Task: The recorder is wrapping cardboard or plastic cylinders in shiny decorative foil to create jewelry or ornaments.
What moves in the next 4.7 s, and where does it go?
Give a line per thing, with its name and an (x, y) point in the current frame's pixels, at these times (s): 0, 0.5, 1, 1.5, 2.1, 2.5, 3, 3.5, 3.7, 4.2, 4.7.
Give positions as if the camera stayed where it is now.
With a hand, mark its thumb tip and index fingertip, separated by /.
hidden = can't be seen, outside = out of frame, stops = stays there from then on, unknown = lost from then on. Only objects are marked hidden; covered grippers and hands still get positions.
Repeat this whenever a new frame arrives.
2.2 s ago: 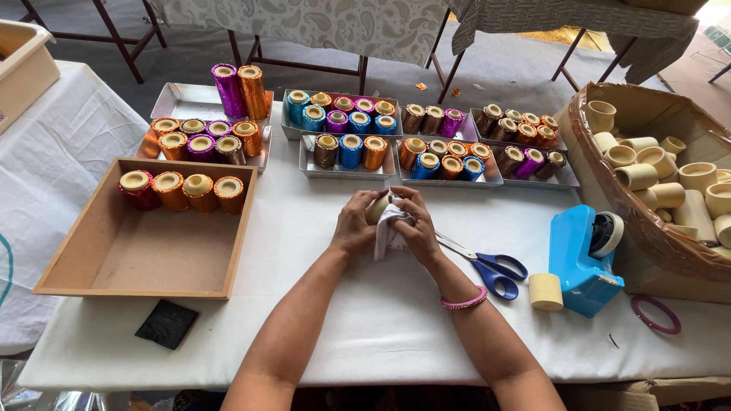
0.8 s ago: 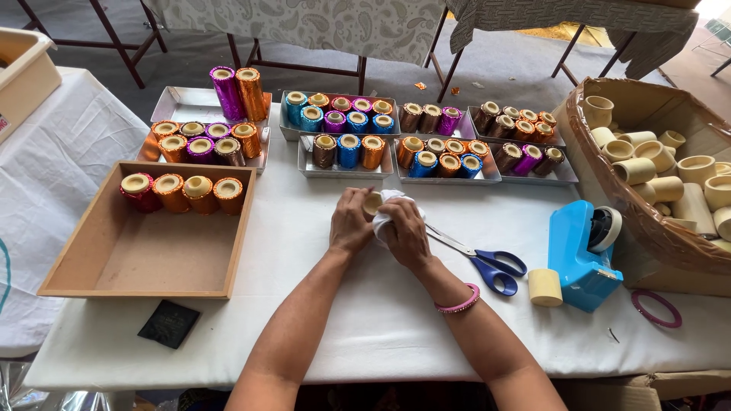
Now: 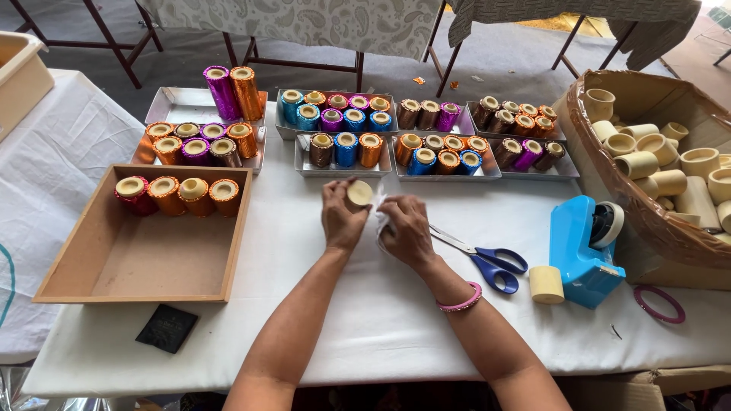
cream hollow cylinder: (360, 194) (367, 199) (374, 205) (376, 209) (371, 207) (368, 205) (364, 204) (376, 200) (374, 201) hidden hidden
white cloth: (384, 217) (385, 200) (387, 208) (386, 207) (386, 209) (384, 210) (385, 214) (397, 224) (396, 223) (376, 207) (370, 214)
left hand: (373, 206)/(354, 178) (379, 221)/(377, 198) (383, 217)/(375, 190) (380, 218)/(375, 193) (378, 218)/(378, 193) (376, 216)/(376, 193) (368, 192)/(362, 188) (380, 200)/(366, 186) (379, 202)/(368, 189) (352, 186)/(361, 197) (348, 187)/(352, 191)
right hand: (386, 225)/(381, 210) (379, 229)/(377, 216) (376, 221)/(380, 207) (381, 209)/(388, 197) (373, 222)/(377, 210) (371, 224)/(376, 210) (378, 221)/(382, 204) (394, 202)/(390, 200) (389, 210)/(387, 199) (367, 237)/(358, 211) (371, 231)/(361, 218)

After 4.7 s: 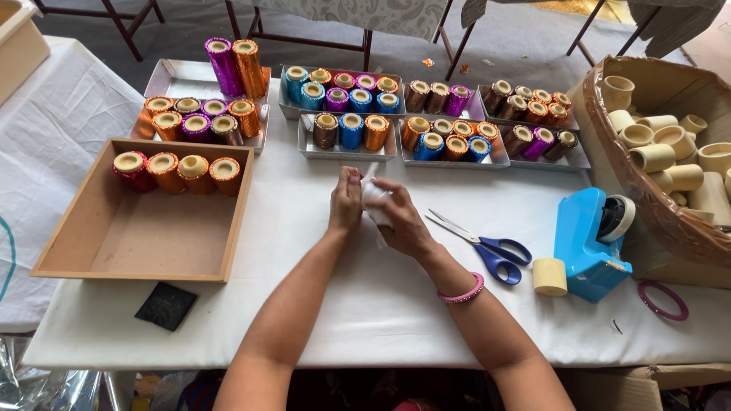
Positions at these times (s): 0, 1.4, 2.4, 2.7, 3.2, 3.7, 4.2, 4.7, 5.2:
white cloth: (376, 201) (406, 193) (377, 209) (380, 213) stops
left hand: (354, 172)/(358, 176) (390, 201)/(386, 170) (359, 175)/(363, 185) (359, 171)/(361, 177) (361, 173)/(364, 183) (353, 172)/(363, 175) (361, 172)/(361, 178) (361, 172)/(364, 180) (365, 174)/(367, 184)
right hand: (376, 218)/(367, 204) (390, 188)/(407, 180) (367, 221)/(367, 197) (370, 206)/(373, 183) (364, 219)/(366, 194) (370, 222)/(364, 208) (366, 219)/(371, 185) (367, 223)/(369, 189) (368, 219)/(373, 182)

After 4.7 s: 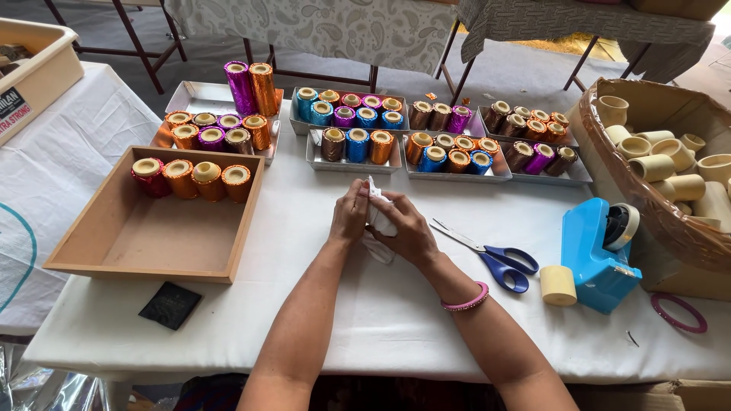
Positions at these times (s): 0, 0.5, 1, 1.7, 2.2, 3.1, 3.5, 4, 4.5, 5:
left hand: (364, 182)/(368, 191) (368, 182)/(371, 195) (368, 180)/(367, 195) (366, 181)/(369, 195) (366, 183)/(368, 192) (367, 180)/(364, 192) (369, 180)/(370, 189) (360, 178)/(369, 182) (392, 193)/(377, 174) (367, 181)/(379, 182)
right hand: (370, 231)/(372, 196) (371, 227)/(377, 190) (369, 229)/(375, 191) (370, 228)/(373, 193) (372, 228)/(376, 191) (378, 213)/(384, 194) (373, 223)/(379, 188) (374, 224)/(371, 201) (390, 203)/(401, 175) (394, 200)/(409, 185)

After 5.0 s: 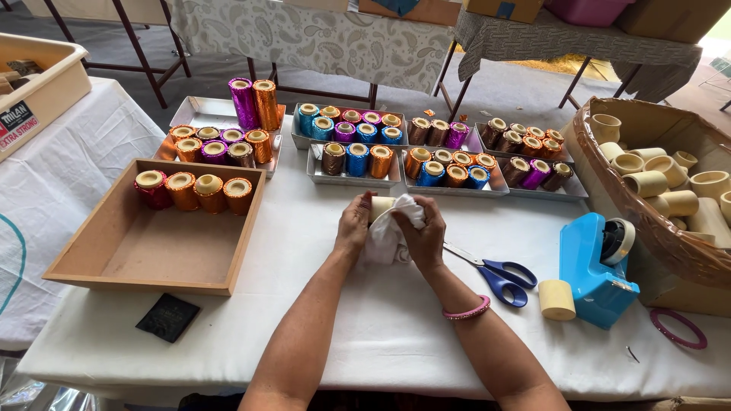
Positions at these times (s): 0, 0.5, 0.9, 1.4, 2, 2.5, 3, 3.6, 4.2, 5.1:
cream hollow cylinder: (383, 209) (397, 212) (381, 210) (370, 200) (387, 206) (374, 210) (374, 217) (365, 213) (366, 216) (363, 203)
white cloth: (392, 229) (405, 234) (393, 226) (395, 219) (406, 232) (433, 209) (459, 217) stops
left hand: (367, 195)/(379, 196) (406, 226)/(396, 199) (385, 225)/(384, 193) (388, 210)/(357, 179) (400, 217)/(379, 191) (388, 223)/(369, 190) (388, 229)/(372, 201) (378, 226)/(361, 198) (379, 229)/(363, 201) (374, 210)/(361, 196)
right hand: (394, 214)/(409, 199) (409, 208)/(406, 200) (380, 226)/(390, 206) (392, 213)/(403, 197) (414, 202)/(407, 202) (427, 207)/(444, 184) outside outside outside (559, 247)/(562, 240)

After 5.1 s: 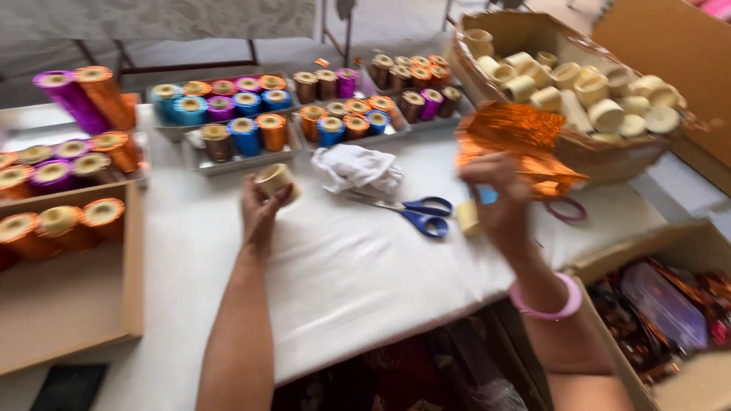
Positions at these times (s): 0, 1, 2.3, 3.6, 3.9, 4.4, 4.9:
cream hollow cylinder: (275, 183) (285, 192) (301, 211) (296, 213) (302, 205) hidden hidden
orange and silver foil sheet: (516, 148) (339, 185) (295, 210) (294, 198) (296, 194) (299, 195) (304, 192)
left hand: (289, 188)/(273, 176) (283, 183)/(293, 176) (275, 224)/(266, 210) (308, 254)/(293, 204) (284, 224)/(292, 204) (294, 207)/(290, 205) (294, 198)/(289, 197)
right hand: (465, 180)/(465, 173) (338, 158)/(335, 149) (319, 227)/(304, 193) (319, 233)/(309, 215) (321, 228)/(321, 215) (328, 214)/(324, 204) (337, 208)/(329, 183)

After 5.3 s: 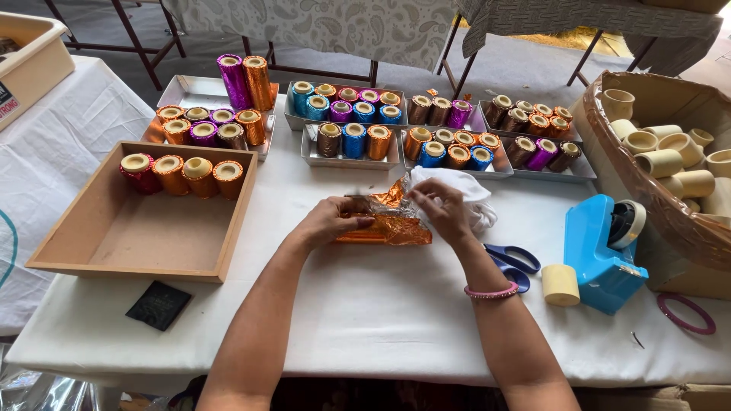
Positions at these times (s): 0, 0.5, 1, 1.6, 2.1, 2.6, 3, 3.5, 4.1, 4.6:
orange and silver foil sheet: (384, 219) (364, 219) (362, 211) (368, 211) (376, 221) (368, 218) (368, 222) (372, 221) (371, 222) (365, 217)
left hand: (372, 222)/(372, 210) (362, 214)/(369, 210) (345, 183)/(340, 175) (363, 247)/(368, 213) (364, 247)/(369, 222) (367, 245)/(368, 221) (373, 239)/(366, 215) (365, 241)/(359, 215) (363, 241)/(364, 216) (363, 213)/(356, 202)
right hand: (413, 194)/(412, 195) (364, 247)/(372, 223) (365, 242)/(366, 217) (372, 237)/(379, 214) (406, 191)/(402, 178) (375, 236)/(375, 221) (374, 247)/(370, 222) (373, 239)/(372, 215) (376, 234)/(375, 212) (370, 241)/(371, 209)

